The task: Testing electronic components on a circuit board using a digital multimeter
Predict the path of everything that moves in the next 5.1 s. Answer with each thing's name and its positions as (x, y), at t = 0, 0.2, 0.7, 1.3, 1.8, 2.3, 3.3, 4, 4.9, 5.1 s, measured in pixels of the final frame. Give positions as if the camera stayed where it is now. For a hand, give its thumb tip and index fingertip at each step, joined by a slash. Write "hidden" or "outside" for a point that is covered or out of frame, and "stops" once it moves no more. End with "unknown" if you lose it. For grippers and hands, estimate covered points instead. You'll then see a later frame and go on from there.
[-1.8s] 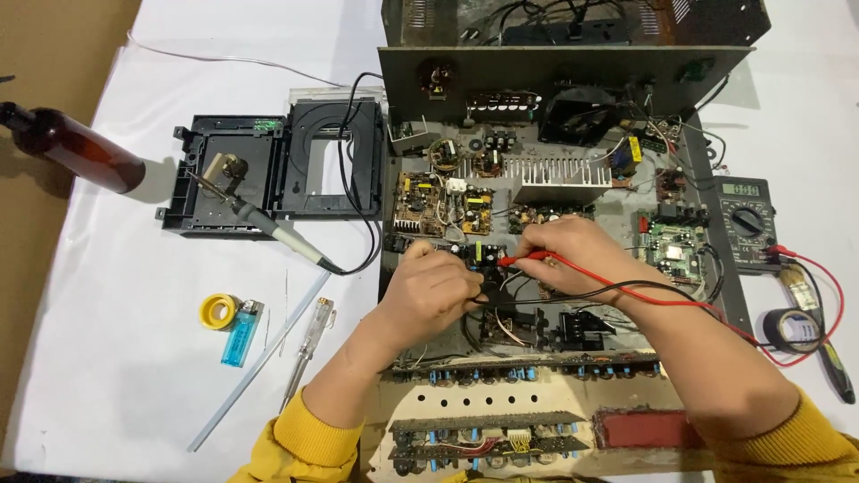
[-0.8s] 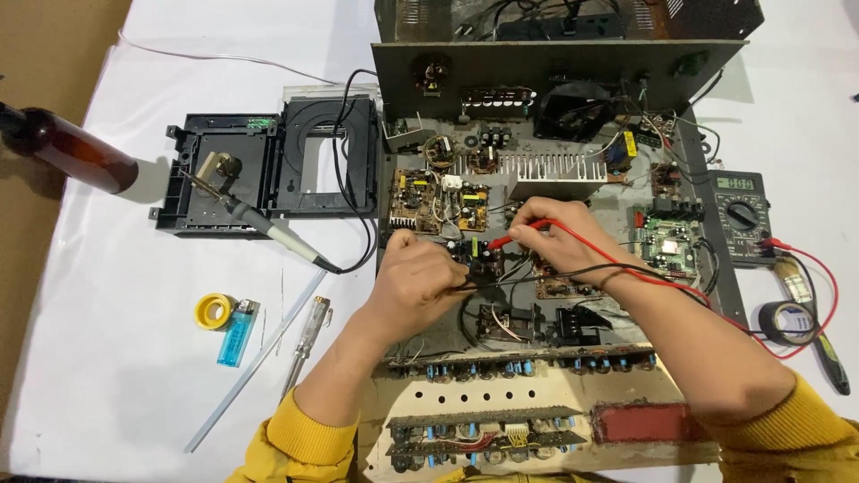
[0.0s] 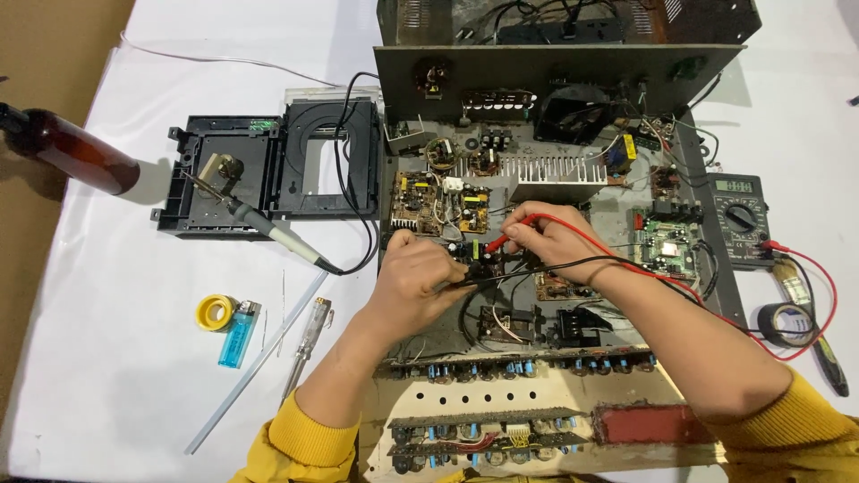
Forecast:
red multimeter probe: (502, 240) (502, 239) (517, 224) (510, 229) (506, 231) (506, 231) (495, 266) (486, 265) stops
black multimeter probe: (458, 283) (458, 283) (458, 283) (465, 265) (466, 267) (467, 268) (440, 257) (443, 264) stops
left hand: (471, 285)/(458, 282) (470, 285)/(458, 282) (476, 281)/(460, 282) (482, 269)/(467, 263) (485, 267)/(471, 265) (485, 267)/(471, 266) (454, 264)/(443, 257) (458, 274)/(444, 264) stops
right hand: (508, 226)/(501, 234) (508, 228)/(501, 236) (525, 210)/(518, 215) (516, 215)/(511, 222) (511, 217)/(509, 226) (510, 217)/(509, 225) (498, 266)/(495, 266) (492, 268)/(486, 266) stops

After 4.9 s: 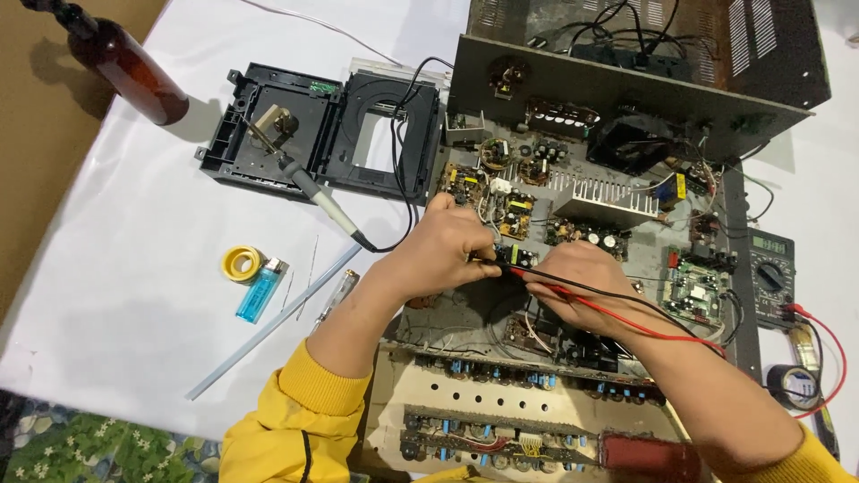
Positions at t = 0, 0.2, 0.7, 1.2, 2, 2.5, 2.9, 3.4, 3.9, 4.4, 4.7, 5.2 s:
black multimeter probe: (487, 262) (487, 262) (491, 267) (494, 270) (495, 274) (491, 274) (492, 273) (491, 273) (506, 291) (504, 285) stops
left hand: (496, 273)/(488, 261) (495, 272)/(488, 262) (498, 274)/(488, 266) (503, 278)/(495, 271) (504, 281)/(489, 275) (502, 284)/(488, 278) (504, 284)/(487, 275) (504, 281)/(488, 276) (521, 298)/(500, 294) (516, 289)/(503, 284) stops
right hand: (527, 282)/(526, 280) (528, 282)/(528, 277) (530, 277)/(525, 272) (537, 280)/(536, 280) (530, 278)/(528, 275) (530, 276)/(529, 275) (528, 275)/(528, 273) (535, 277)/(536, 281) (546, 275)/(544, 281) (536, 277)/(539, 281) stops

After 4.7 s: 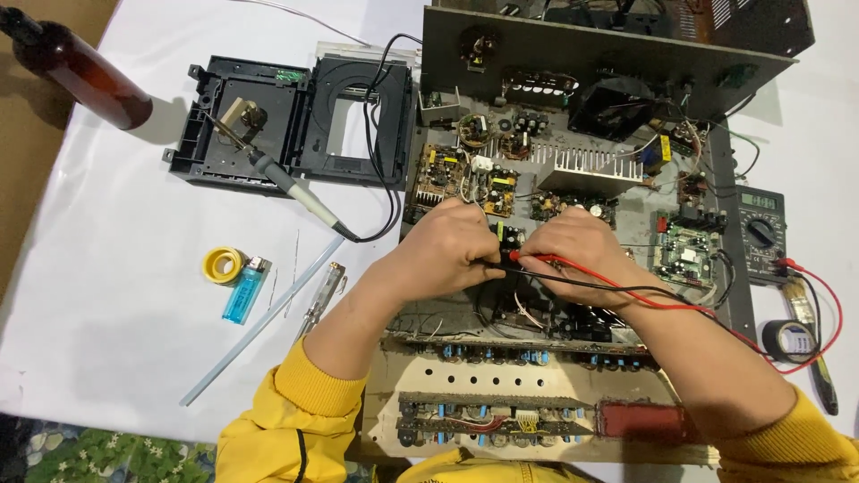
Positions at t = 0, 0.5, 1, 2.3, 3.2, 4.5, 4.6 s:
red multimeter probe: (522, 256) (521, 256) (525, 223) (501, 262) (501, 261) (503, 207) (504, 208)
black multimeter probe: (490, 264) (490, 264) (471, 224) stops
left hand: (504, 269)/(487, 264) (504, 267)/(487, 264) (484, 235)/(478, 220) (480, 227)/(467, 216) stops
right hand: (520, 257)/(523, 259) (519, 256)/(522, 258) (543, 214)/(533, 212) (510, 286)/(508, 278) (513, 279)/(509, 273) (504, 187)/(499, 197) (504, 186)/(500, 197)

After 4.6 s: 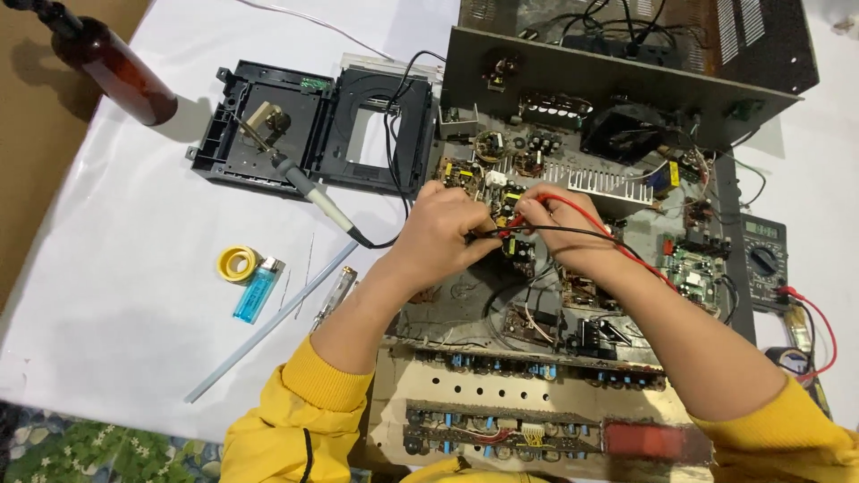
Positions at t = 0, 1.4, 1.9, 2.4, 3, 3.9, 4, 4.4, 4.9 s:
red multimeter probe: (517, 221) (511, 227) (512, 222) (502, 221) (501, 220) (503, 218) (501, 218) (499, 225) (499, 228)
black multimeter probe: (482, 233) (480, 234) (467, 218) (465, 216) stops
left hand: (492, 241)/(484, 231) (494, 240)/(487, 232) (479, 225)/(475, 219) (475, 224)/(470, 217) (473, 224)/(468, 214) (471, 225)/(467, 215) (472, 225)/(467, 215) (472, 224)/(469, 214) (465, 221)/(463, 212)
right hand: (518, 200)/(513, 210) (519, 204)/(515, 216) (530, 198)/(519, 206) (519, 205)/(508, 211) (516, 201)/(506, 207) (516, 195)/(505, 204) (515, 197)/(505, 204) (505, 208)/(499, 217) (503, 210)/(499, 222)

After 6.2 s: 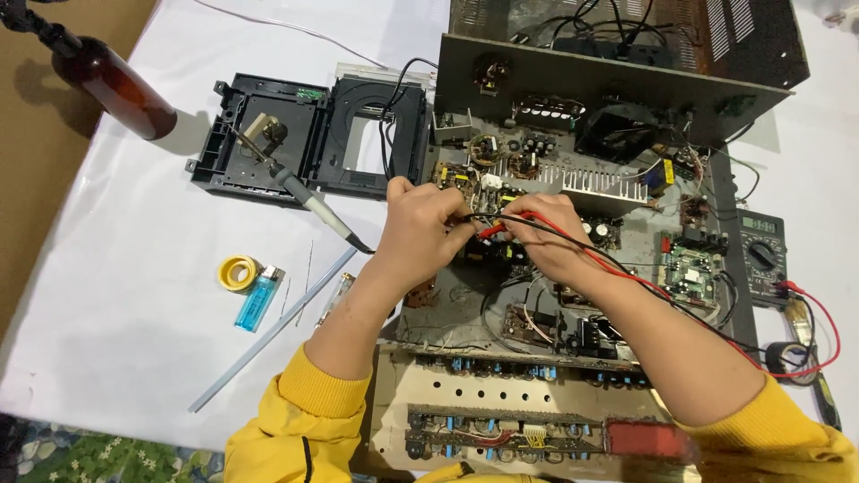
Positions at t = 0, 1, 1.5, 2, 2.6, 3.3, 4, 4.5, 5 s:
red multimeter probe: (495, 229) (501, 240) (496, 251) (491, 252) (492, 251) (491, 250) (486, 243) (489, 241) (491, 231)
left hand: (471, 227)/(467, 219) (471, 228)/(469, 219) (460, 227)/(453, 216) (461, 228)/(455, 218) (465, 229)/(457, 220) (464, 232)/(457, 223) (458, 233)/(451, 229) (459, 237)/(454, 230) (462, 236)/(458, 224)
right hand: (502, 212)/(500, 220) (491, 240)/(491, 237) (496, 254)/(499, 256) (490, 256)/(489, 255) (485, 255)/(486, 254) (494, 252)/(492, 251) (494, 236)/(491, 233) (493, 235)/(488, 232) (493, 225)/(493, 222)

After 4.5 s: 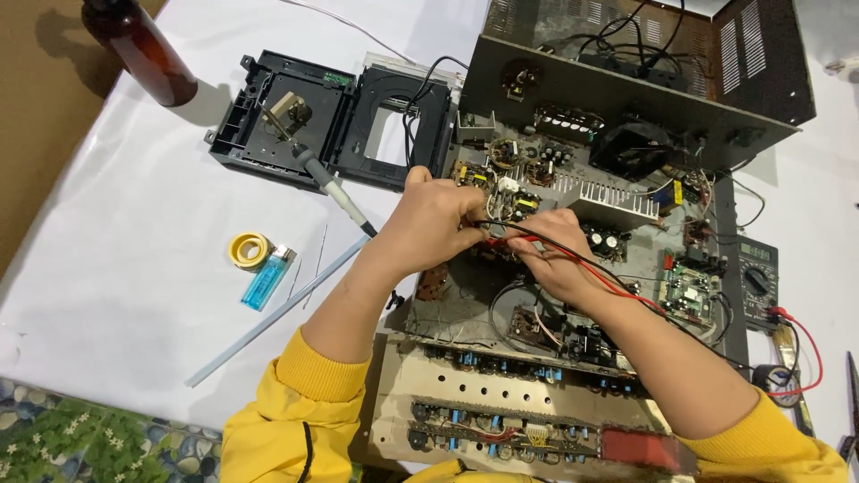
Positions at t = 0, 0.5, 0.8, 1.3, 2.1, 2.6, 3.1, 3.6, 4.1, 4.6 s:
red multimeter probe: (505, 241) (510, 231) (522, 201) (548, 173) (540, 157) (531, 160) (531, 159) (533, 162) (551, 154) (541, 152)
black multimeter probe: (474, 223) (478, 218) (478, 179) (512, 134) (503, 139) (503, 142) (500, 139) (500, 142) (499, 136) (498, 131)
left hand: (478, 234)/(476, 227) (481, 234)/(479, 221) (493, 187)/(490, 179) (511, 142)/(509, 135) (512, 149)/(506, 142) (507, 149)/(506, 145) (503, 150)/(505, 143) (505, 148)/(506, 142) (505, 139)/(504, 133) (504, 136)/(502, 130)
right hand: (510, 237)/(504, 233) (512, 226)/(513, 223) (545, 191)/(539, 189) (568, 184)/(565, 171) (559, 158)/(551, 153) (543, 168)/(536, 163) (537, 171)/(536, 164) (557, 164)/(551, 161) (566, 157)/(563, 154) (558, 159)/(554, 154)

